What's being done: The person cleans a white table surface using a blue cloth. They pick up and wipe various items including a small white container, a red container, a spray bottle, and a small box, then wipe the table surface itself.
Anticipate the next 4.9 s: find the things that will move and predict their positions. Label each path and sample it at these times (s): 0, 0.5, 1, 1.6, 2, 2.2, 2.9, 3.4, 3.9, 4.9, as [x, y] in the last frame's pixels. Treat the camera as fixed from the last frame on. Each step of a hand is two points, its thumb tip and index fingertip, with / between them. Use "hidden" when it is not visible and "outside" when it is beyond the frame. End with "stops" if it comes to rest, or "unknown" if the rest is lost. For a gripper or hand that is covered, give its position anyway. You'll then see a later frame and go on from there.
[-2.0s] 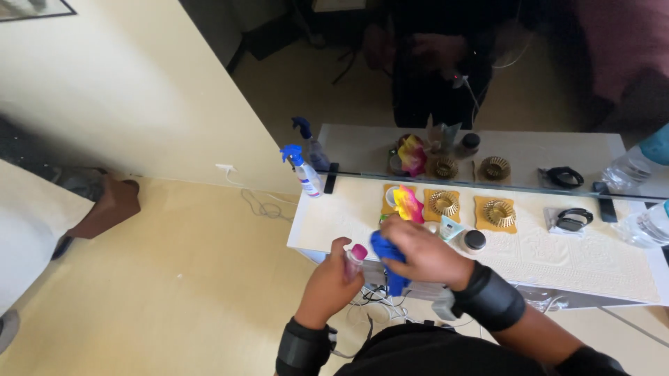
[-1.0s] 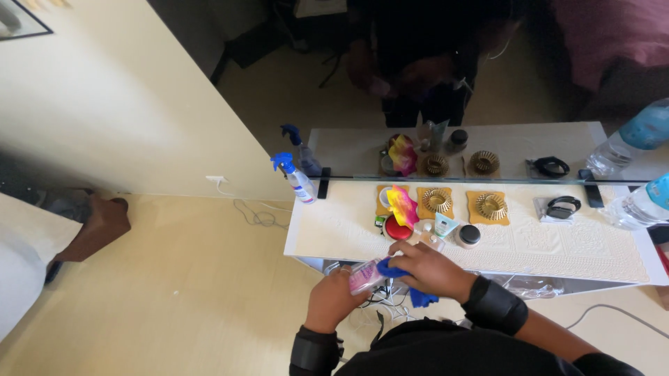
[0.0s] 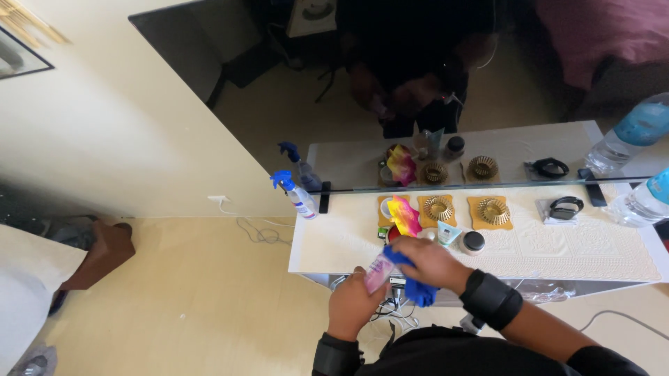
small clear bottle with pink cap: [378, 272] [402, 280] [433, 222] [468, 210] [463, 209] [461, 210] [453, 201] [460, 196] [475, 187] [475, 187]
blue cloth: [414, 282] [451, 290] [470, 249] [488, 239] [482, 234] [482, 231] [477, 227] [479, 227] [490, 231] [399, 256]
clear spray bottle with blue trigger: [299, 197] [299, 197] [299, 197] [299, 197] [299, 197] [299, 197] [299, 197] [294, 183] [293, 192] [367, 253]
left hand: [389, 287]/[366, 281] [408, 295]/[388, 271] [346, 271]/[336, 263] [328, 265]/[319, 256] [321, 274]/[311, 265] [320, 274]/[310, 265] [298, 206]/[276, 194] [301, 191]/[280, 178] [294, 198]/[277, 188] [369, 267]/[367, 242]
right hand: [400, 271]/[393, 254] [423, 270]/[416, 252] [461, 232]/[459, 213] [481, 215]/[486, 197] [479, 210]/[472, 197] [479, 208]/[470, 195] [469, 202]/[455, 193] [469, 206]/[448, 185] [478, 210]/[463, 186] [379, 228]/[376, 228]

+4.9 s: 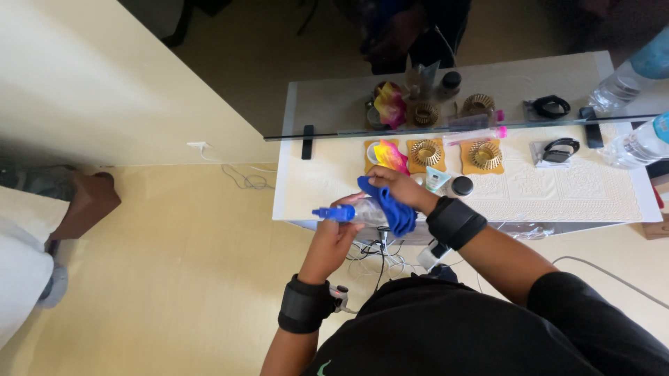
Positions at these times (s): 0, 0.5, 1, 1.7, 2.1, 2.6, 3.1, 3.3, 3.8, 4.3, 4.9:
small clear bottle with pink cap: [474, 136] [474, 136] [474, 136] [474, 136] [474, 136] [474, 136] [473, 115] [472, 114] [468, 126] [468, 136] [462, 142]
blue cloth: [393, 208] [430, 228] [443, 241] [525, 232] [514, 223] [480, 192] [476, 138] [478, 136] [477, 144] [484, 176] [478, 187]
clear spray bottle with blue trigger: [358, 213] [372, 213] [404, 212] [533, 175] [531, 166] [543, 160] stops
left hand: [361, 223]/[358, 197] [369, 226]/[370, 201] [399, 224]/[404, 195] [364, 232]/[358, 206] [361, 235]/[354, 212] [354, 242]/[346, 221] [339, 260]/[329, 243] [337, 259]/[327, 243] [337, 260]/[329, 243] [336, 263]/[327, 246] [331, 268]/[322, 252]
right hand: [372, 179]/[369, 179] [406, 203]/[403, 194] [404, 224]/[400, 191] [516, 191]/[539, 190] [513, 184]/[538, 177] [484, 154]/[492, 138] [501, 115]/[506, 106] [506, 116]/[503, 112] [502, 116]/[492, 119] [481, 142]/[472, 127] [471, 154]/[463, 144]

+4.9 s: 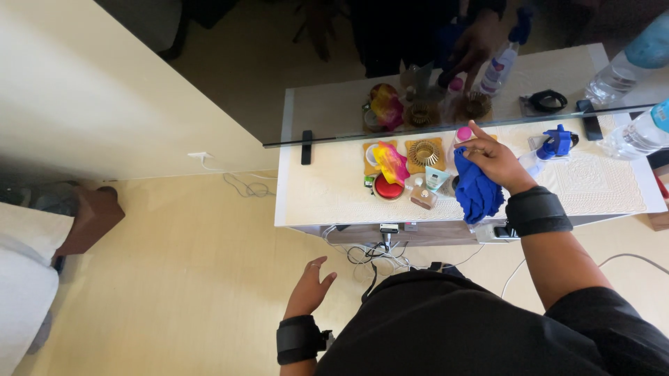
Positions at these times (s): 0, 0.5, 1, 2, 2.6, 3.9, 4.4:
blue cloth: [476, 188] [442, 198] [365, 252] [362, 235] [296, 218] [315, 199] [316, 188]
left hand: [334, 273]/[324, 258] [342, 268]/[334, 245] [368, 269]/[348, 227] [356, 242]/[338, 214] [271, 212]/[269, 202] [292, 219]/[305, 202] [297, 208]/[306, 191]
right hand: [468, 156]/[459, 146] [440, 174]/[454, 145] [349, 241]/[364, 222] [368, 248]/[354, 224] [309, 228]/[319, 208] [314, 235]/[313, 203] [313, 223]/[319, 188]

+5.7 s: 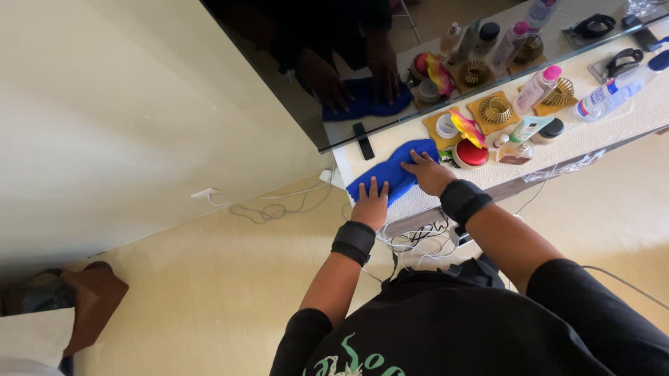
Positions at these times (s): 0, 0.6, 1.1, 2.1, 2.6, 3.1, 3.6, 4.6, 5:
blue cloth: [393, 173] [395, 173] [395, 185] [391, 174] [394, 193] [395, 215] [394, 200] [445, 213] [469, 212]
left hand: [384, 202]/[386, 184] [383, 201]/[388, 182] [380, 208]/[385, 190] [377, 198]/[381, 182] [382, 220]/[386, 203] [376, 236]/[387, 224] [379, 229]/[387, 211] [429, 209]/[428, 196] [461, 218]/[455, 207]
right hand: [421, 178]/[402, 164] [422, 179]/[405, 162] [425, 201]/[410, 182] [419, 188]/[405, 170] [423, 202]/[408, 182] [434, 222]/[410, 210] [434, 208]/[406, 193] [462, 225]/[449, 188] [473, 199]/[443, 180]

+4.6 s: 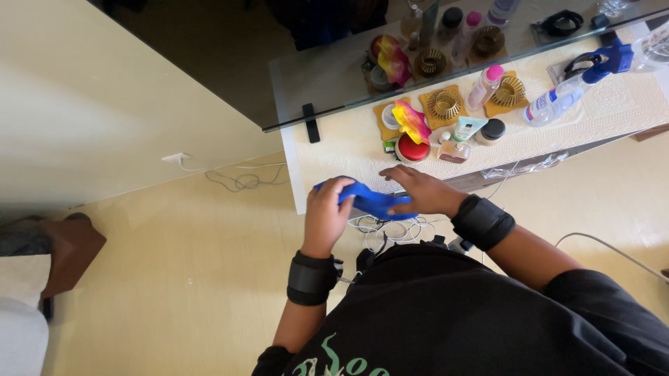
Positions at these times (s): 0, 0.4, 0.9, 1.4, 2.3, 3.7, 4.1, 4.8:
blue cloth: [370, 200] [395, 201] [485, 159] [550, 129] [470, 187] [383, 200] [384, 196] [397, 200]
clear spray bottle with blue trigger: [565, 95] [565, 95] [565, 95] [588, 77] [441, 154] [344, 189] [357, 194] [329, 184]
left hand: [351, 194]/[350, 181] [379, 207]/[376, 195] [407, 215]/[412, 190] [405, 218]/[400, 198] [383, 210]/[377, 173] [371, 215]/[348, 192] [383, 219]/[357, 196] [370, 191]/[336, 182]
right hand: [390, 213]/[383, 175] [406, 189]/[380, 166] [518, 149]/[507, 140] [574, 87]/[630, 53] [451, 156]/[443, 130] [362, 185]/[354, 170] [364, 181]/[356, 162] [384, 176]/[373, 163]

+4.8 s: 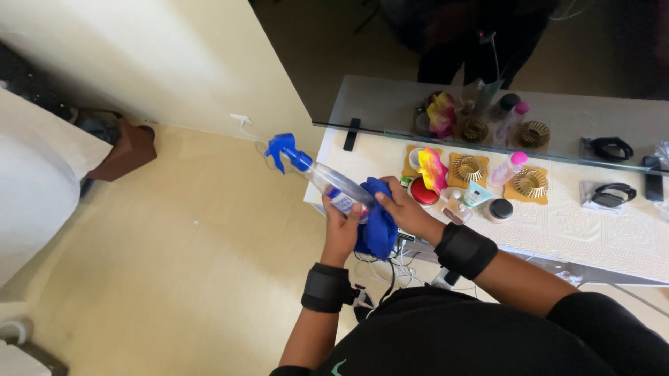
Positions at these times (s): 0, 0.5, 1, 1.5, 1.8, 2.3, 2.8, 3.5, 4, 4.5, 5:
blue cloth: [377, 222] [373, 207] [388, 217] [392, 216] [388, 208] [389, 203] [386, 206] [416, 244] [412, 249] [412, 249] [425, 249]
clear spray bottle with blue trigger: [328, 182] [340, 179] [362, 195] [371, 203] [367, 194] [369, 194] [350, 206] [322, 158] [322, 136] [321, 133] [331, 121]
left hand: [359, 204]/[336, 184] [365, 210]/[343, 184] [380, 223]/[364, 186] [380, 229]/[366, 192] [379, 227]/[364, 192] [382, 227]/[368, 191] [375, 224]/[360, 192] [333, 173]/[316, 152] [335, 154]/[322, 135] [336, 152]/[320, 135] [391, 176]/[382, 158]
right hand: [375, 196]/[374, 182] [369, 184]/[370, 171] [376, 182]/[375, 175] [382, 185]/[375, 177] [378, 185]/[377, 176] [383, 183]/[381, 173] [381, 182]/[378, 178] [405, 223]/[409, 219] [404, 231]/[405, 220] [404, 232]/[403, 222] [420, 235]/[416, 226]

